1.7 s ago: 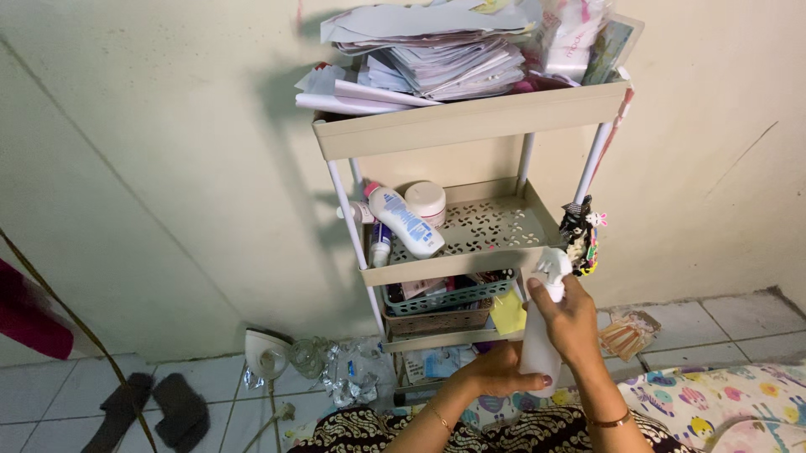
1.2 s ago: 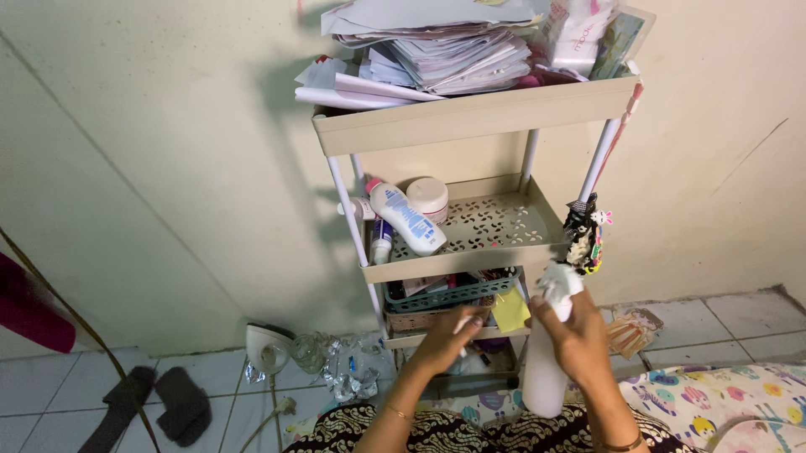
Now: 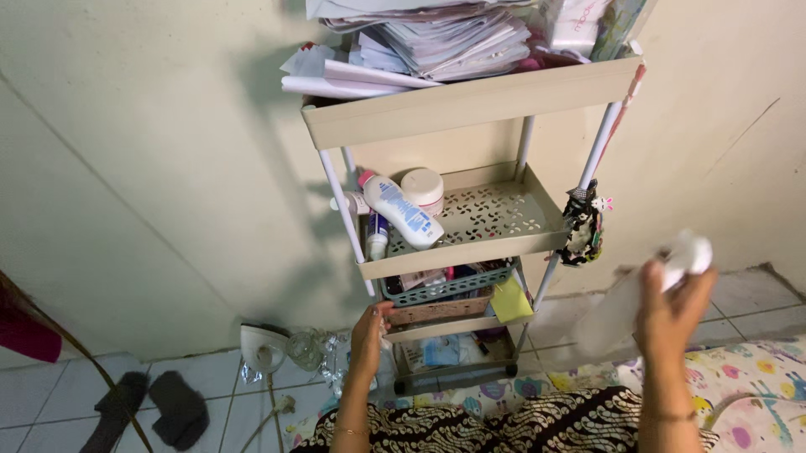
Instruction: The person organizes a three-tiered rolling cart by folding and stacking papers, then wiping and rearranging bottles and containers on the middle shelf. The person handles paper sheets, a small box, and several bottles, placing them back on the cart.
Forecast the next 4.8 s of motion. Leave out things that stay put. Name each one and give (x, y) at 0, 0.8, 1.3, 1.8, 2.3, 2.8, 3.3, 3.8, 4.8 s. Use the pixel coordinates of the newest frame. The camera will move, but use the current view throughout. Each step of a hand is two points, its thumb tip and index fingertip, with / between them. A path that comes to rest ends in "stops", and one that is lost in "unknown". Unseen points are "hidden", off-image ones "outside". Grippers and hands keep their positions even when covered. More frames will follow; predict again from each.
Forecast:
translucent white spray bottle: (633, 299) (550, 183) (536, 176) stops
crumpled white wipe: (384, 330) (426, 297) (458, 260) (475, 184) hidden hidden hidden (459, 193) hidden
left hand: (375, 307)/(392, 306) (433, 297)/(425, 289) (454, 263)/(452, 248) (438, 243)/(435, 230) (437, 257)/(423, 251) stops
right hand: (650, 264)/(678, 254) (563, 190)/(567, 180) (667, 212)/(670, 208) (478, 180)/(478, 177) (453, 195)/(461, 190) (483, 239)/(477, 241) (455, 208)/(448, 206) (475, 194)/(470, 189) (479, 208)/(476, 209)

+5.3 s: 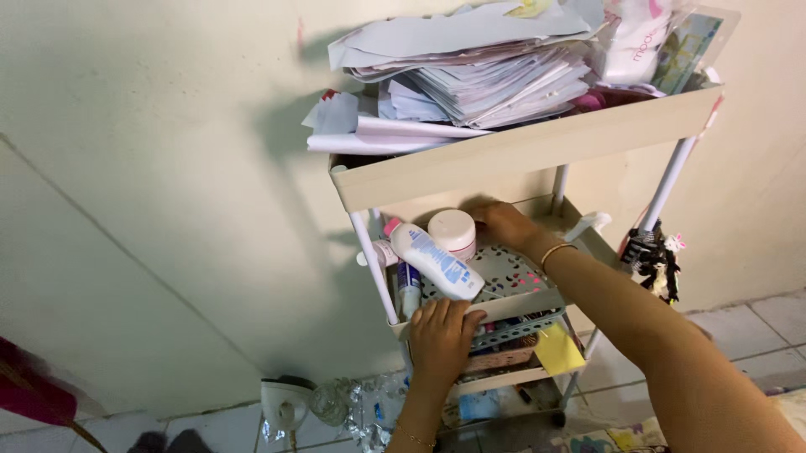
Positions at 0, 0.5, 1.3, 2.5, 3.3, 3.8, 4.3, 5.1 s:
crumpled white wipe: hidden (504, 222) (505, 221) hidden hidden (559, 279) (582, 296) (514, 299)
left hand: (484, 314)/(465, 308) (481, 312)/(464, 304) (482, 313)/(464, 305) (482, 312)/(463, 306) (483, 315)/(460, 308) (470, 309)/(462, 309) (466, 309)/(463, 312) (503, 283)/(498, 282)
right hand: (479, 234)/(464, 221) (514, 226)/(516, 223) (523, 224)/(519, 222) (562, 281)/(560, 280) (519, 282)/(527, 290) (529, 298)/(529, 285) (558, 318)/(563, 298) (525, 311)/(516, 302)

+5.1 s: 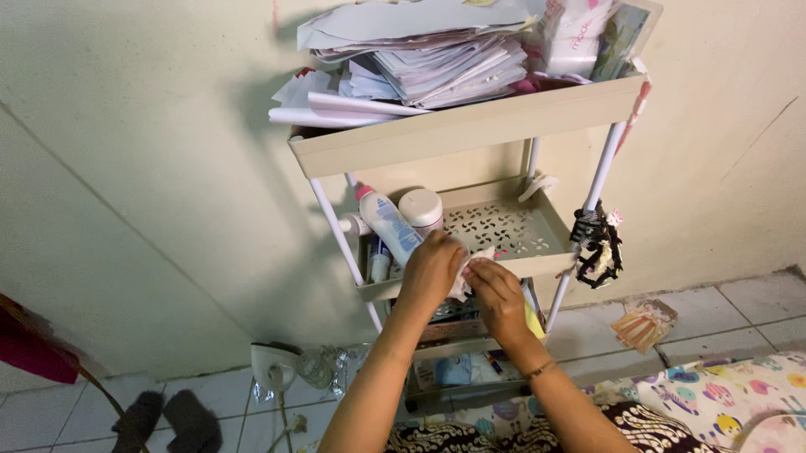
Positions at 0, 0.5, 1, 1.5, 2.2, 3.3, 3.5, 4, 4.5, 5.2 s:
crumpled white wipe: (471, 269) (563, 279) (518, 274) (474, 279) (473, 278) hidden hidden (484, 235) (488, 239) (494, 246)
thin white cotton swab: hidden hidden (462, 266) (307, 325) hidden hidden hidden hidden hidden hidden
left hand: (461, 254)/(458, 253) (472, 247)/(469, 241) (456, 248)/(458, 248) (300, 311)/(292, 305) (381, 287)/(369, 277) (379, 285)/(370, 276) (379, 283)/(369, 275) (382, 283)/(370, 274) (412, 261)/(392, 244) (426, 249)/(369, 208)
right hand: (481, 280)/(472, 271) (561, 284)/(560, 276) (518, 283)/(522, 272) (488, 294)/(484, 278) (472, 293)/(472, 284) (521, 226)/(523, 226) (497, 215)/(494, 209) (501, 239)/(495, 245) (450, 268)/(445, 273) (497, 250)/(505, 249)

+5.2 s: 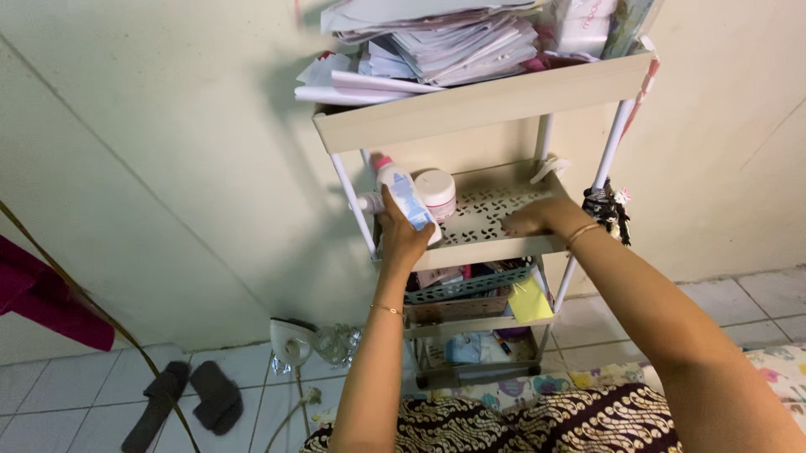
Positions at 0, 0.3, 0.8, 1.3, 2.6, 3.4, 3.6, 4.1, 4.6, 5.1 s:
crumpled white wipe: (496, 223) (499, 225) (487, 258) (405, 365) hidden hidden hidden hidden hidden hidden
white baby powder bottle with pink cap: (407, 199) (405, 190) (406, 278) (337, 311) (331, 308) (358, 314) (382, 322) (414, 316) (434, 346) (458, 327)
clean white wipe: hidden hidden hidden hidden hidden (442, 362) (441, 349) (420, 333) (424, 324) (450, 337)
left hand: (430, 225)/(378, 185) (431, 222)/(377, 183) (419, 317)/(413, 280) (350, 346)/(342, 322) (355, 326)/(335, 315) (372, 339)/(359, 319) (393, 353)/(380, 322) (385, 350)/(415, 333) (422, 356)/(430, 337) (452, 356)/(445, 329)
right hand: (500, 228)/(508, 229) (497, 212)/(484, 211) (515, 241)/(499, 243) (406, 345)/(403, 347) (441, 323)/(442, 308) (436, 346)/(433, 342) (445, 328)/(430, 320) (399, 377)/(390, 346) (428, 321)/(428, 313) (454, 299)/(462, 293)

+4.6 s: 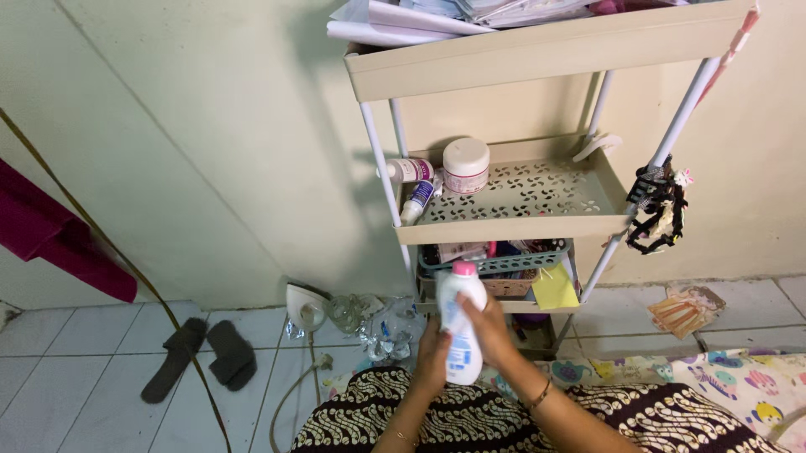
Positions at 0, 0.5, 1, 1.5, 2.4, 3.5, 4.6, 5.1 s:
white baby powder bottle with pink cap: (461, 323) (489, 304) (407, 293) (482, 339) (464, 324) (388, 310) (408, 300) (473, 357)
clean white wipe: (451, 299) (479, 314) (434, 313) (491, 298) (470, 268) (425, 321) (400, 332) (479, 273)
left hand: (448, 332)/(455, 315) (481, 335)/(473, 306) (389, 306)/(414, 293) (485, 347)/(478, 331) (446, 325)/(458, 302) (379, 317)/(390, 305) (398, 314)/(426, 307) (450, 336)/(480, 342)
right hand: (456, 296)/(456, 290) (487, 275)/(495, 269) (429, 346)/(432, 312) (482, 281)/(482, 294) (471, 293)/(480, 257) (425, 341)/(428, 319) (413, 352)/(403, 334) (501, 271)/(491, 260)

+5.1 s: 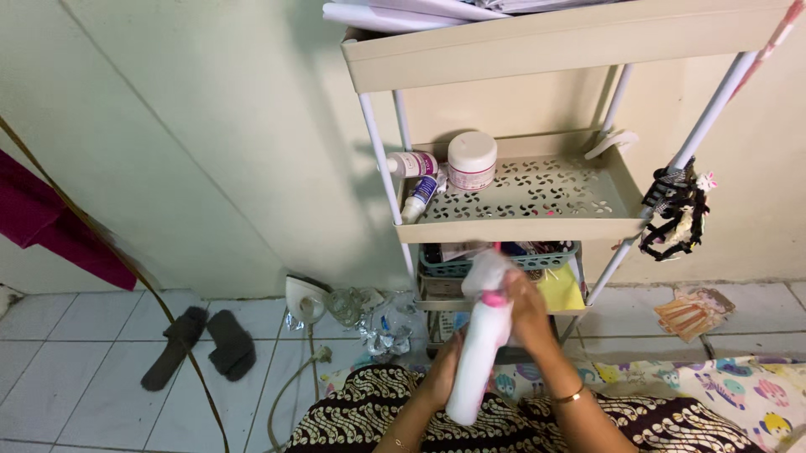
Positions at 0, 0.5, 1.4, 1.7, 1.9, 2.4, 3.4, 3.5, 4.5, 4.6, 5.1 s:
white baby powder bottle with pink cap: (479, 357) (459, 344) (574, 118) stops
clean white wipe: (487, 272) (514, 357) (613, 149) (610, 149) (602, 155) (574, 199) (509, 299) (519, 278) (549, 280) (537, 266) (486, 282)
small bottle with white cap and magenta label: (413, 165) (413, 165) (413, 165) (413, 165) (413, 165) (406, 160) (472, 275) (470, 284) (512, 318) (504, 310) (478, 310)
left hand: (455, 336)/(486, 342) (441, 311)/(467, 319) (412, 301)/(435, 302) (413, 300)/(437, 301) (413, 299)/(437, 300) (414, 297)/(437, 298) (489, 293)/(472, 259) (486, 296)/(468, 263) (517, 336)/(502, 311) (508, 328)/(496, 308) (490, 326)/(472, 303)
right hand: (510, 271)/(500, 258) (466, 348)/(456, 297) (566, 115)/(585, 82) (581, 114)/(618, 51) (583, 110)/(625, 43) (405, 184)/(398, 144) (498, 273)/(500, 238) (524, 256)/(531, 230) (589, 238)/(553, 252) (571, 244)/(538, 247) (491, 283)/(490, 284)

